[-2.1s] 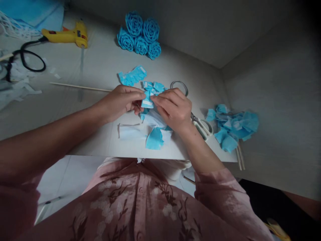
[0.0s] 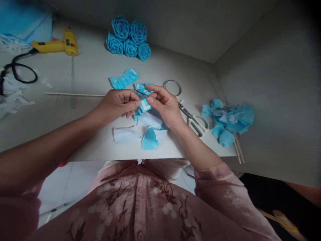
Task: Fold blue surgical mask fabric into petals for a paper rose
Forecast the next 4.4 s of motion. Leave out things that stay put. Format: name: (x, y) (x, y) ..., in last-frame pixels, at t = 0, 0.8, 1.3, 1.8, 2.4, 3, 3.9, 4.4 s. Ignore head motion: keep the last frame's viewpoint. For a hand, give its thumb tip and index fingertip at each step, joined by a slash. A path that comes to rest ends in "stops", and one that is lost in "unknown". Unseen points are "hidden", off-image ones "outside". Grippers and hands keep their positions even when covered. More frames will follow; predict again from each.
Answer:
small folded blue petal with white edge: (145, 105) (146, 102) (145, 101) (117, 46) (134, 96) (136, 111) (155, 94) (127, 82)
row of overlapping folded blue petals: (124, 79) (124, 79) (124, 79) (124, 79) (124, 79) (124, 79) (129, 74) (130, 67)
left hand: (145, 105)/(138, 106) (141, 104)/(137, 104) (139, 101)/(134, 104) (111, 48)/(107, 54) (129, 95)/(123, 96) (132, 110)/(126, 111) (123, 84)/(121, 76) (116, 79)/(115, 57)
right hand: (146, 97)/(142, 87) (149, 94)/(147, 87) (149, 97)/(145, 90) (175, 79)/(166, 74) (147, 93)/(140, 84) (140, 110)/(135, 100) (159, 93)/(157, 89) (134, 81)/(130, 78)

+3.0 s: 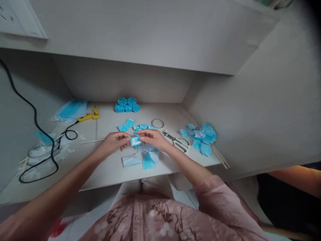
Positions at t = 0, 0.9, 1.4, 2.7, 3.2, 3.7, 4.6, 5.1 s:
small folded blue petal with white edge: (135, 141) (144, 130) (129, 127) (129, 125) stops
blue and white rectangle of mask fabric: (145, 144) (145, 144) (145, 144) (145, 144) (145, 144) (145, 144) (146, 142) (150, 130)
left hand: (133, 141)/(130, 143) (125, 129)/(124, 124) (121, 127)/(120, 116) (127, 130)/(126, 133) (128, 130)/(126, 135) (129, 130)/(124, 136) (142, 145)/(146, 142) (145, 148)/(148, 145)
right hand: (137, 140)/(134, 136) (147, 130)/(146, 128) (132, 126)/(130, 125) (162, 130)/(158, 128) (164, 130)/(159, 126) (165, 129)/(161, 125) (150, 137)/(149, 135) (152, 131)/(154, 132)

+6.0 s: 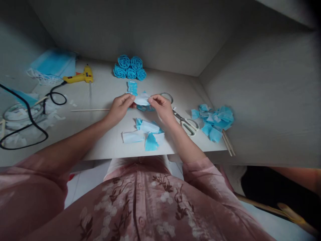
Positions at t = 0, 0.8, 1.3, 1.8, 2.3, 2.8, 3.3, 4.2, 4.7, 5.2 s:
blue and white rectangle of mask fabric: (142, 100) (143, 108) (143, 106) (143, 103) (142, 105) (143, 106) (142, 106) (145, 108) (141, 109) (142, 112)
left hand: (135, 97)/(133, 105) (140, 109)/(139, 112) (143, 107)/(139, 109) (143, 107)/(139, 108) (141, 105)/(137, 107) (143, 106)/(138, 109) (144, 105)/(138, 108) (144, 107)/(138, 111) (142, 102)/(132, 115) (143, 109)/(138, 113)
right hand: (147, 98)/(149, 102) (145, 101)/(141, 99) (143, 106)/(142, 105) (146, 103)/(141, 102) (152, 98)/(145, 109) (144, 104)/(146, 109) (145, 104)/(145, 109) (146, 101)/(144, 111) (143, 106)/(146, 112) (146, 105)/(146, 113)

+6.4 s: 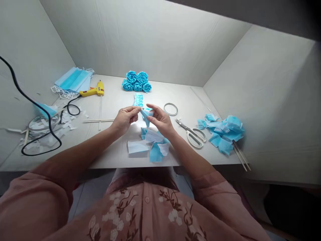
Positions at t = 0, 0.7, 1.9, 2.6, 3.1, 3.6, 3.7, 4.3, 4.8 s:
blue and white rectangle of mask fabric: (146, 116) (147, 113) (155, 135) (155, 135) (155, 135) (155, 135) (155, 135) (147, 118) (145, 113)
left hand: (143, 106)/(142, 109) (144, 112)/(139, 112) (142, 109)/(144, 105) (141, 162)/(131, 164) unknown
right hand: (146, 116)/(145, 105) (154, 110)/(155, 98) (160, 105)/(158, 94) (127, 170)/(117, 137) (175, 145)/(164, 126) (171, 118)/(165, 110) (161, 113)/(156, 105) (150, 114)/(148, 115) (156, 107)/(150, 105)

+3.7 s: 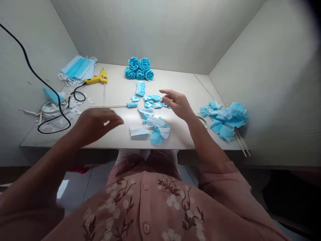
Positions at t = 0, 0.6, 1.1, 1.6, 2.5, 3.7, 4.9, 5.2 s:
blue and white rectangle of mask fabric: (155, 121) (149, 104) (148, 99) (150, 98) (152, 97) (154, 96) (159, 100) (160, 100)
left hand: (122, 121)/(120, 124) (151, 98)/(151, 90) (150, 101)/(150, 90) (148, 99)/(145, 80) (152, 101)/(147, 83) (148, 97)/(145, 100) (109, 59)/(108, 74) (158, 99)/(153, 98)
right hand: (163, 99)/(158, 92) (153, 101)/(151, 102) (158, 92)/(153, 91) (151, 102)/(150, 89) (154, 100)/(152, 88) (158, 96)/(157, 87) stops

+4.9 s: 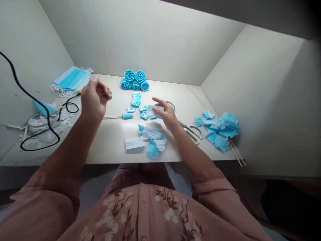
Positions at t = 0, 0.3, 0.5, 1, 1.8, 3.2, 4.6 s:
blue and white rectangle of mask fabric: (154, 111) (155, 111) (154, 111) (147, 109) (143, 108) (147, 106) (146, 108)
left hand: (103, 73)/(103, 87) (153, 112)/(148, 110) (152, 114)/(145, 114) (149, 112)/(144, 115) (145, 110)/(140, 117) (146, 111)/(143, 109) (147, 111)/(143, 115)
right hand: (152, 108)/(151, 99) (152, 108)/(151, 98) (153, 105)/(152, 98) (149, 111)/(148, 102) (149, 111)/(150, 111) (147, 113)/(147, 101) (146, 114)/(146, 101)

